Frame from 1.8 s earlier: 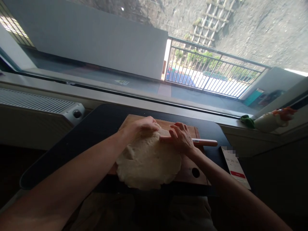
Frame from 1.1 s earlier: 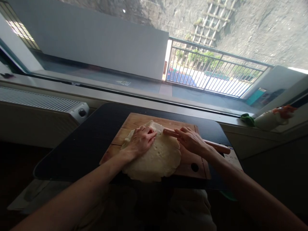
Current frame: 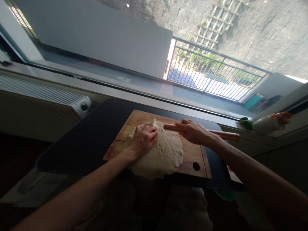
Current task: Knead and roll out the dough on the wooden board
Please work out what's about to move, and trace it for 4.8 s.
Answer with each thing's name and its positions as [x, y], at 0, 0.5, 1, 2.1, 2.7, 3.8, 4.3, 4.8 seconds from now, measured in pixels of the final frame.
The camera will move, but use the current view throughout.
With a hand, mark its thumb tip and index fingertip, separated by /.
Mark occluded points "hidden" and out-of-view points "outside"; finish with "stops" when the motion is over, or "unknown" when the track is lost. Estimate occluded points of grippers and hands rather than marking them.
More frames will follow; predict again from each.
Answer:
wooden rolling pin: [200, 132] [195, 132] [202, 146] [199, 149] [197, 142] [187, 138] [186, 133] [186, 138]
left hand: [158, 137]/[160, 135] [157, 138]/[160, 136] [162, 135]/[164, 132] [162, 137]/[168, 134] [161, 123]/[159, 122] [158, 119]/[156, 122] [158, 116]/[156, 121] [162, 120]/[155, 123]
right hand: [180, 133]/[175, 128] [176, 131]/[172, 128] [184, 138]/[182, 137] [183, 141]/[180, 137] [183, 139]/[178, 134] [164, 128]/[167, 121] [164, 124]/[169, 119] [169, 133]/[170, 125]

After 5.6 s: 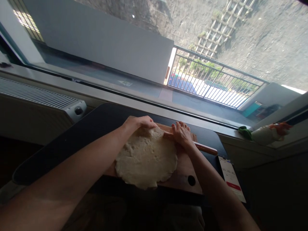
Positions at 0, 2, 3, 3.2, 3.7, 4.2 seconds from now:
wooden rolling pin: [190, 143] [198, 157] [189, 153] [187, 146] [187, 151] [188, 149]
right hand: [172, 130]/[174, 128] [190, 157]/[185, 150] [170, 141]/[172, 140] [170, 134]/[171, 132] [168, 137]/[170, 131] [167, 135]/[168, 132]

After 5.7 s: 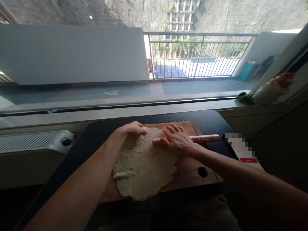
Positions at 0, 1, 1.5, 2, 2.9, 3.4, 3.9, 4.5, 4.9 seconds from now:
flat round sheet of dough: [145, 163] [146, 161] [145, 161] [141, 163] [141, 165] [140, 164] [141, 165] [144, 150] [142, 149]
wooden rolling pin: [186, 140] [183, 132] [193, 142] [200, 140] [201, 143] [201, 144] [200, 143] [193, 135] [192, 139]
left hand: [148, 133]/[145, 134] [147, 133]/[144, 133] [143, 136]/[139, 135] [134, 144]/[129, 142] [150, 129]/[147, 129] [143, 132]/[133, 134] [152, 138]/[146, 137] [170, 144]/[163, 141] [173, 149]/[167, 146]
right hand: [161, 132]/[163, 127] [161, 130]/[164, 121] [183, 143]/[177, 140] [187, 138]/[184, 136] [190, 141]/[187, 141] [189, 143]/[186, 141] [189, 143]/[186, 141] [185, 132]/[184, 128] [175, 138]/[173, 139]

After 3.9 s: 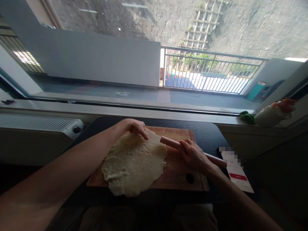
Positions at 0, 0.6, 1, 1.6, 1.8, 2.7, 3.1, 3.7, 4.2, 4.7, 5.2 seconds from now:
flat round sheet of dough: [135, 162] [140, 148] [139, 147] [139, 146] [139, 147] [139, 146] [139, 147] stops
wooden rolling pin: [193, 152] [188, 144] [186, 146] [186, 150] [185, 152] [185, 148] [188, 149] [193, 159] [189, 144] [189, 152] [182, 132]
left hand: [150, 139]/[145, 138] [165, 148]/[159, 144] [166, 152]/[161, 149] [164, 144]/[161, 147] [164, 144]/[161, 147] [171, 152]/[169, 143] [170, 152]/[167, 145] [144, 127]/[142, 125] [143, 128]/[142, 128] [142, 128]/[139, 127] [147, 128]/[141, 128]
right hand: [182, 150]/[180, 148] [181, 140]/[181, 135] [170, 143]/[168, 143] [168, 141]/[166, 142] [167, 138]/[165, 140] [176, 141]/[174, 133] [177, 143]/[174, 136] [164, 143]/[167, 133] [165, 136]/[170, 130] [168, 141]/[168, 134] [162, 126]/[164, 125]

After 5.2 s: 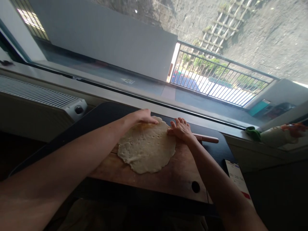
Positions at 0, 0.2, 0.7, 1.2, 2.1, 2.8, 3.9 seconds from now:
wooden rolling pin: [193, 136] [194, 146] [194, 139] [192, 136] [195, 148] [205, 159] [206, 159]
left hand: [157, 125]/[151, 123] [156, 127]/[154, 125] [157, 127]/[156, 127] [157, 127]/[156, 126] [159, 125]/[155, 124] [151, 123]/[143, 121] [144, 133]/[134, 131]
right hand: [172, 126]/[174, 125] [171, 136]/[172, 131] [171, 128]/[172, 128] [172, 123]/[175, 121] [176, 150]/[176, 138] [190, 152]/[187, 149] [189, 152]/[186, 146]

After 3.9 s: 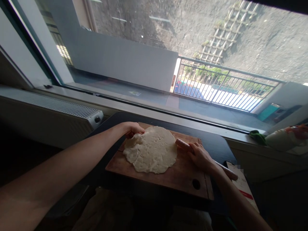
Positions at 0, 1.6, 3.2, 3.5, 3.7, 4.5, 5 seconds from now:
wooden rolling pin: [205, 159] [196, 154] [192, 163] [193, 158] [192, 158] [186, 142] [186, 139]
left hand: [149, 136]/[141, 134] [159, 133]/[156, 132] unknown
right hand: [190, 152]/[187, 148] [172, 139]/[174, 134] [165, 145]/[169, 136] [167, 141]/[170, 135] [165, 152]/[167, 141] [167, 132]/[168, 131] [167, 129]/[167, 129]

